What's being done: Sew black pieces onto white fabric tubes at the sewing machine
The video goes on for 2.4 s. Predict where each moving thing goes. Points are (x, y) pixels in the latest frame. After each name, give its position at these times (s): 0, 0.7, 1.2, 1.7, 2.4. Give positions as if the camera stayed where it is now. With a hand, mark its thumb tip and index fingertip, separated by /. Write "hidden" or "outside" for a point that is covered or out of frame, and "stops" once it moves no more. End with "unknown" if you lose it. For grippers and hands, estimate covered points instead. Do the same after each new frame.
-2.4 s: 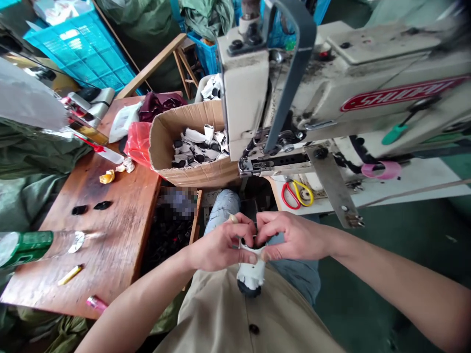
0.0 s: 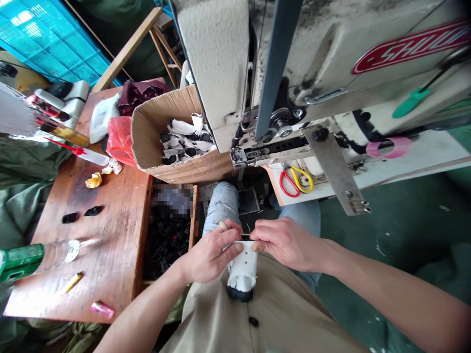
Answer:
white fabric tube with black end: (242, 269) (208, 177) (211, 161) (216, 166) (226, 173)
left hand: (242, 245)/(242, 255) (231, 160)/(225, 166) unknown
right hand: (252, 245)/(256, 248) (232, 165)/(231, 178) (236, 156)/(233, 171) (235, 162)/(233, 174) (237, 160)/(237, 176)

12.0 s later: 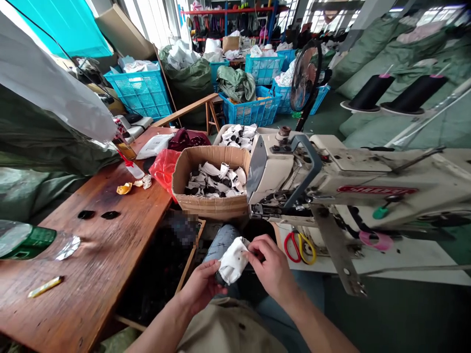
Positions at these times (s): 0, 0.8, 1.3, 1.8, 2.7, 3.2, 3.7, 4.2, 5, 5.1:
white fabric tube with black end: (233, 261) (216, 302) (187, 292) (173, 296) (208, 300) (228, 309) (232, 307) (245, 302) (246, 308) (247, 307)
small black piece: hidden hidden hidden hidden (232, 268) (254, 280) (251, 274) (257, 276) (251, 286) (253, 289)
left hand: (223, 261)/(223, 267) (221, 287)/(222, 279) (185, 283)/(190, 285) (170, 295)/(177, 286) (216, 267)/(218, 270) (235, 275)/(233, 275) (236, 271)/(238, 272) (250, 290)/(251, 294) (244, 300)/(254, 309) (245, 302)/(256, 310)
right hand: (247, 249)/(249, 253) (220, 276)/(223, 283) (180, 267)/(191, 270) (155, 278)/(156, 276) (244, 269)/(232, 269) (259, 292)/(265, 295) (257, 283)/(255, 283) (264, 277)/(263, 279) (258, 286)/(256, 291) (260, 288)/(258, 292)

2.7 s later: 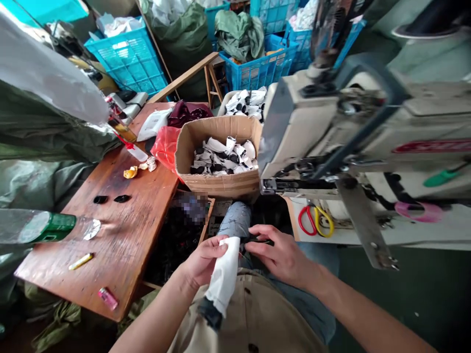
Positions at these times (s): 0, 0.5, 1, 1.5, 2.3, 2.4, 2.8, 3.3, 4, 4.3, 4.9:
white fabric tube with black end: (222, 277) (244, 285) (248, 284) (261, 277) (261, 281) (263, 280) (260, 276) (268, 283) (268, 278) (266, 279) (279, 305)
small black piece: (246, 246) (269, 258) (267, 252) (273, 254) (266, 262) (268, 264) (266, 261) (269, 260) (273, 259) (269, 259) (280, 271)
left hand: (228, 246)/(231, 248) (249, 253)/(247, 253) (251, 250)/(252, 250) (266, 265)/(266, 269) (258, 274)/(270, 282) (260, 275)/(272, 282) (266, 276)/(272, 286) (270, 281)/(273, 283) (270, 264)/(269, 261) (275, 270)/(277, 264) (286, 295)/(272, 283)
right hand: (258, 248)/(246, 247) (276, 269)/(282, 271) (273, 261)/(271, 260) (281, 254)/(279, 255) (274, 262)/(271, 266) (275, 263)/(273, 267) (267, 262)/(268, 269) (267, 266)/(274, 268) (279, 265)/(278, 269) (277, 264)/(278, 270) (285, 296)/(292, 291)

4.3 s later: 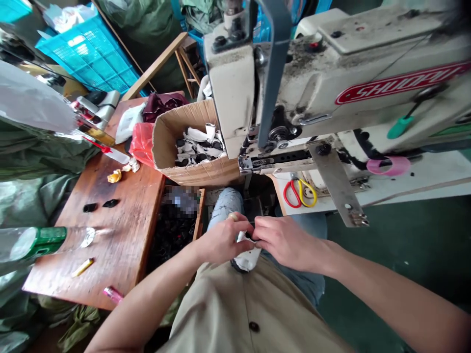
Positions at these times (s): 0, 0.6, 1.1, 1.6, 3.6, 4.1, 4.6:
white fabric tube with black end: (247, 255) (253, 276) (249, 271) (244, 264) (220, 166) (222, 171) (225, 176)
small black piece: (249, 236) (255, 245) (252, 241) (249, 237) hidden hidden hidden
left hand: (254, 245)/(256, 239) (257, 266)/(246, 257) (250, 255)/(246, 256) (248, 248)/(241, 249) unknown
right hand: (256, 240)/(258, 244) (260, 267)/(268, 261) (254, 255)/(259, 254) (252, 244)/(258, 249) (242, 165)/(238, 179) stops

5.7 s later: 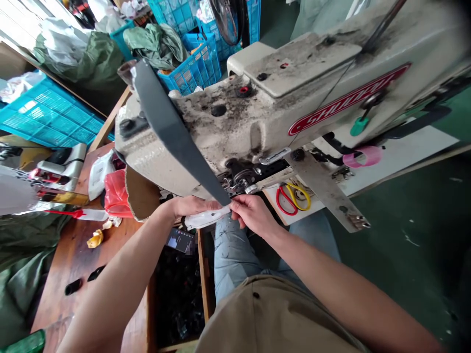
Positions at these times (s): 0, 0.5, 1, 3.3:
white fabric tube with black end: (207, 217) (202, 210) (213, 210) (220, 209)

